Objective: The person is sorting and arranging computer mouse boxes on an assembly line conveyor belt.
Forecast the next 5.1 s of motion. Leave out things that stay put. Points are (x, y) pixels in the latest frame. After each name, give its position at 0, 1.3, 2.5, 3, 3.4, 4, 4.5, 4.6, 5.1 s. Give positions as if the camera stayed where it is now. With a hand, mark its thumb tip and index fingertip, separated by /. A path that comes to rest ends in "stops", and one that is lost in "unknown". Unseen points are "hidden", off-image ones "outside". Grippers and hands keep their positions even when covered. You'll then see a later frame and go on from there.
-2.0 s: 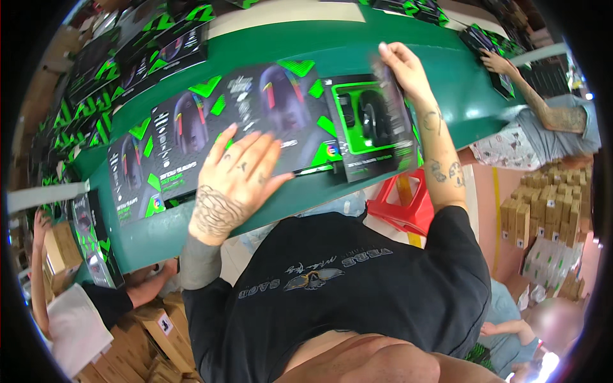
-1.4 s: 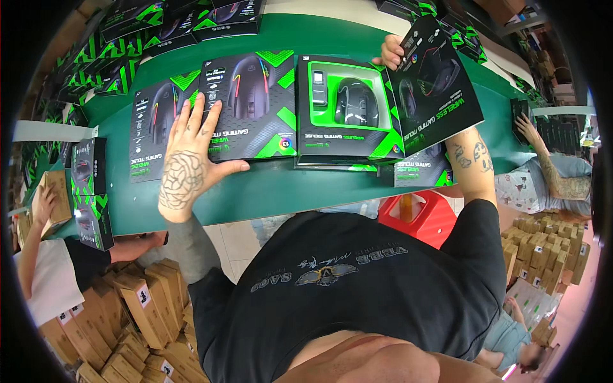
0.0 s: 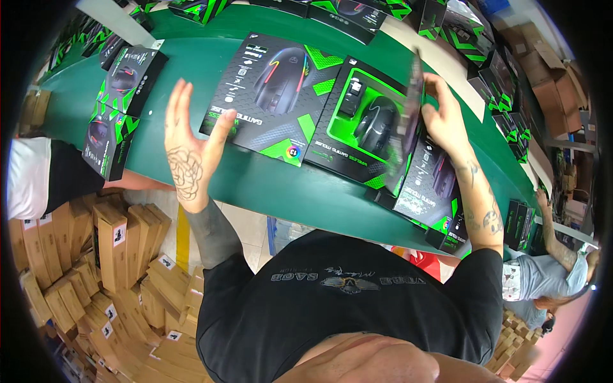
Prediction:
black and green mouse box: (456, 226) (470, 213) (457, 213) (455, 190) (510, 216) hidden hidden hidden hidden
black and green mouse box: (428, 182) (432, 174) (428, 168) (418, 161) (472, 162) hidden hidden hidden hidden
black and green mouse box: (364, 124) (375, 125) (376, 121) (363, 126) (405, 77) hidden hidden hidden hidden
black and green mouse box: (273, 96) (275, 98) (292, 82) (319, 98) (308, 27) hidden hidden hidden hidden
black and green mouse box: hidden hidden hidden hidden (431, 227) (445, 213) (445, 222) (439, 207) (451, 217)
left hand: (235, 112)/(194, 81) (243, 103)/(214, 91) (266, 69)/(265, 40) (355, 39)/(373, 12) (182, 28)/(180, 12) (387, 187)/(416, 156) (366, 190)/(400, 153) (348, 189)/(386, 148) (366, 199)/(395, 172)
right hand: (429, 106)/(425, 79) (487, 199)/(497, 193) (470, 214)/(469, 201) (470, 198)/(477, 183) (513, 226)/(531, 215) (452, 178)/(459, 165) (486, 162)/(468, 164) (483, 148)/(466, 153) (487, 178)/(476, 179)

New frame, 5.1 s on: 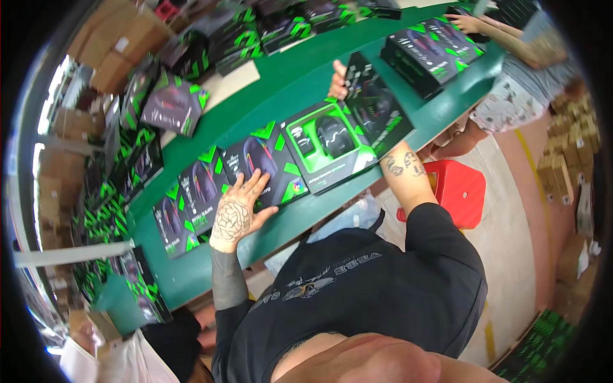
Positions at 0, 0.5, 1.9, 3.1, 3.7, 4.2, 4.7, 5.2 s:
black and green mouse box: (329, 144) (322, 139) (263, 171) (263, 171) (263, 171) (354, 125) (308, 128) outside
black and green mouse box: (265, 168) (245, 166) (238, 196) (238, 196) (238, 196) (238, 196) (267, 172) (219, 14)
black and green mouse box: (205, 191) (205, 191) (203, 197) (206, 204) (222, 229) (222, 229) (214, 202) (139, 75)
black and green mouse box: (172, 220) (172, 220) (172, 220) (188, 224) (185, 229) (170, 230) (171, 231) (98, 133)
left hand: (274, 210)/(266, 174) (277, 202)/(219, 187) (226, 227)/(192, 200) (184, 246)/(169, 251) (222, 225)/(200, 212) (179, 244)/(151, 257) (182, 250)/(174, 237) (91, 159)/(92, 151)
right hand: (346, 65)/(343, 80) (343, 64)/(339, 73) (242, 130)/(226, 126) (204, 121)/(219, 140) (278, 117)/(269, 92) (392, 129)/(385, 94) (365, 132)/(370, 105) outside

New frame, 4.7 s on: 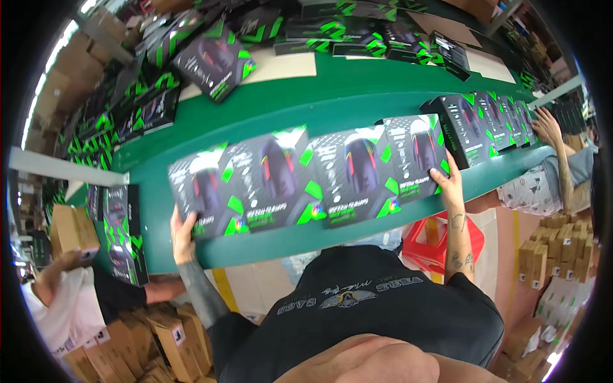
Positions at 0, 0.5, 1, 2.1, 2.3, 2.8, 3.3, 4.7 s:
black and green mouse box: (418, 153) (523, 41) hidden hidden hidden hidden hidden hidden
black and green mouse box: (356, 172) (417, 7) hidden hidden hidden hidden hidden hidden
black and green mouse box: (274, 177) outside hidden hidden hidden hidden hidden hidden
black and green mouse box: (204, 191) (176, 22) hidden hidden hidden hidden hidden hidden
black and green mouse box: (525, 123) (525, 123) (522, 117) (444, 155) (424, 166) (428, 164) (439, 175) (439, 175)
black and green mouse box: (511, 120) (511, 120) (509, 114) (378, 156) (352, 165) (355, 166) (382, 160) (309, 199)
black and green mouse box: (492, 122) (492, 122) (499, 117) (301, 161) (276, 168) (276, 168) (276, 168) (263, 188)
black and green mouse box: (462, 127) (462, 127) (469, 116) (235, 180) (183, 189) (228, 186) (228, 186) (214, 194)
left hand: (195, 213)/(187, 193) (133, 56)/(136, 48) (261, 125)/(249, 111) (186, 208)/(184, 190) (167, 206)/(161, 190) (351, 224)/(346, 169) (378, 215)/(378, 172) (223, 220)/(176, 200)
right hand: (432, 170)/(441, 149) (508, 36)/(504, 27) (523, 129)/(527, 138) (464, 175)/(468, 164) (451, 180)/(459, 153) (463, 116)/(453, 112) (436, 109)/(433, 94) (344, 93)/(339, 92)

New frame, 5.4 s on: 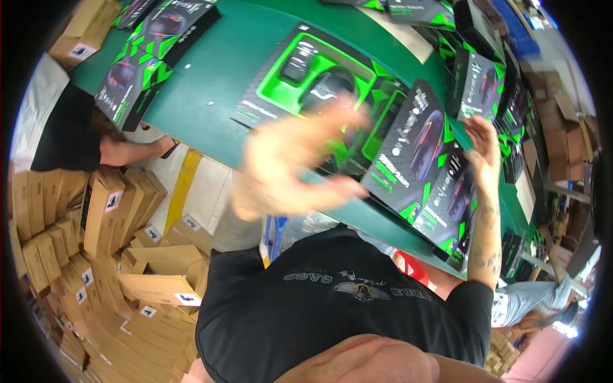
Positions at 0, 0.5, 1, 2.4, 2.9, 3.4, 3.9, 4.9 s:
black and green mouse box: (466, 235) (480, 241) (482, 243) (566, 244) hidden hidden hidden hidden
black and green mouse box: (448, 201) (448, 201) (493, 225) (570, 212) hidden hidden hidden hidden
black and green mouse box: (402, 153) (382, 140) (445, 170) (574, 162) hidden hidden hidden hidden
black and green mouse box: (306, 84) (284, 74) (318, 82) (535, 71) hidden hidden hidden hidden
black and green mouse box: hidden hidden hidden (454, 212) (453, 217) (453, 214) (458, 234) (458, 234)
black and green mouse box: hidden hidden hidden (422, 177) (430, 180) (421, 182) (447, 196) (434, 226)
left hand: (354, 179)/(352, 115) (335, 129)/(292, 94) (234, 120)/(235, 54) (498, 17)/outside (425, 208)/(448, 179) (392, 217)/(429, 177) (437, 264)/(474, 232) (373, 178)/(371, 119)
right hand: (470, 154)/(474, 118) (498, 231)/(506, 224) (474, 256)/(483, 241) (555, 236)/(556, 233) (478, 192)/(486, 182) (506, 199)/(492, 205) (481, 182)/(486, 169) (443, 122)/(442, 120)

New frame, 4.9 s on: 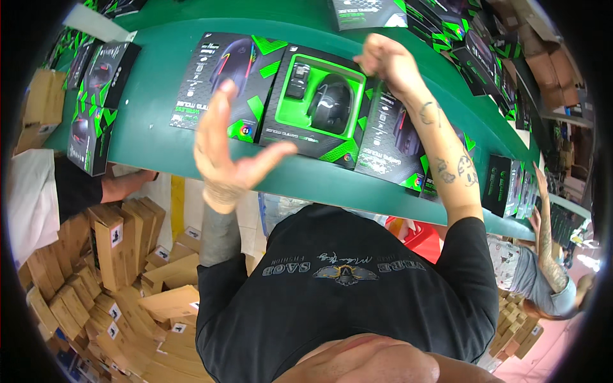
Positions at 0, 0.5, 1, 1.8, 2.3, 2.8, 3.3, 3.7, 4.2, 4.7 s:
black and green mouse box: (436, 177) (436, 177) (436, 177) (454, 172) (550, 121) hidden hidden hidden hidden hidden
black and green mouse box: (395, 139) (395, 139) (395, 139) (404, 141) (533, 77) hidden hidden hidden hidden hidden
black and green mouse box: (318, 105) (318, 101) (329, 165) (321, 105) (504, 30) hidden hidden hidden hidden hidden
black and green mouse box: (228, 84) (240, 87) (226, 87) (225, 73) outside outside outside outside (371, 9) outside
black and green mouse box: hidden hidden hidden hidden (545, 233) (522, 195) (530, 197) (501, 194) (481, 175) (482, 175)
black and green mouse box: hidden hidden hidden hidden (536, 226) (504, 181) (506, 185) (454, 159) (439, 159) (439, 159)
black and green mouse box: hidden hidden hidden hidden (521, 219) (483, 168) (500, 181) (434, 159) (393, 128) (393, 128)
black and green mouse box: hidden hidden hidden (508, 192) (508, 192) (508, 192) (458, 163) (371, 157) (392, 153) (392, 153)
left hand: (291, 141)/(234, 86) (218, 138)/(185, 90) (325, 152)/(335, 121) (197, 108)/(189, 77) unknown
right hand: (378, 59)/(377, 58) (396, 57)/(404, 62) (424, 94)/(414, 61) (460, 187)/(465, 172) (549, 174)/(553, 173) (520, 222)/(518, 217) (509, 215)/(509, 207) (491, 204)/(492, 199) (491, 217)/(488, 203) (491, 221)/(488, 206)

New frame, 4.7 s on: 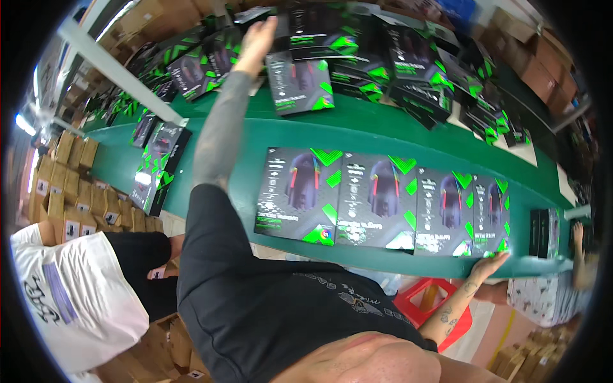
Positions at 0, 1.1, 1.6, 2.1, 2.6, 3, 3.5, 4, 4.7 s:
black and green mouse box: (490, 214) (441, 219) (445, 227) (445, 242) (445, 242) (445, 242) (445, 242) (450, 235) (456, 225)
black and green mouse box: (443, 211) (443, 211) (373, 203) (389, 206) (387, 205) (387, 205) (387, 205) (387, 205) (397, 203)
black and green mouse box: (376, 201) (376, 201) (376, 201) (376, 201) (329, 180) (337, 182) (351, 188) (346, 185) (339, 182)
black and green mouse box: (299, 194) (299, 194) (299, 194) (299, 194) (299, 194) (299, 194) (229, 160) (271, 171) (259, 163)
left hand: (285, 22)/(282, 27) (354, 253)/(369, 203) (363, 250)/(378, 204) (329, 244)/(338, 186) (315, 227)/(319, 194) (250, 209)/(218, 165) (251, 218)/(223, 175) (321, 207)/(316, 183) (235, 176)/(235, 159)
right hand: (506, 258)/(502, 244) (488, 176)/(479, 173) (481, 164)/(476, 165) (446, 160)/(448, 161) (374, 150)/(349, 123) (379, 121)/(385, 122) (374, 152)/(350, 130) (486, 172)/(484, 151) (479, 233)/(484, 218)

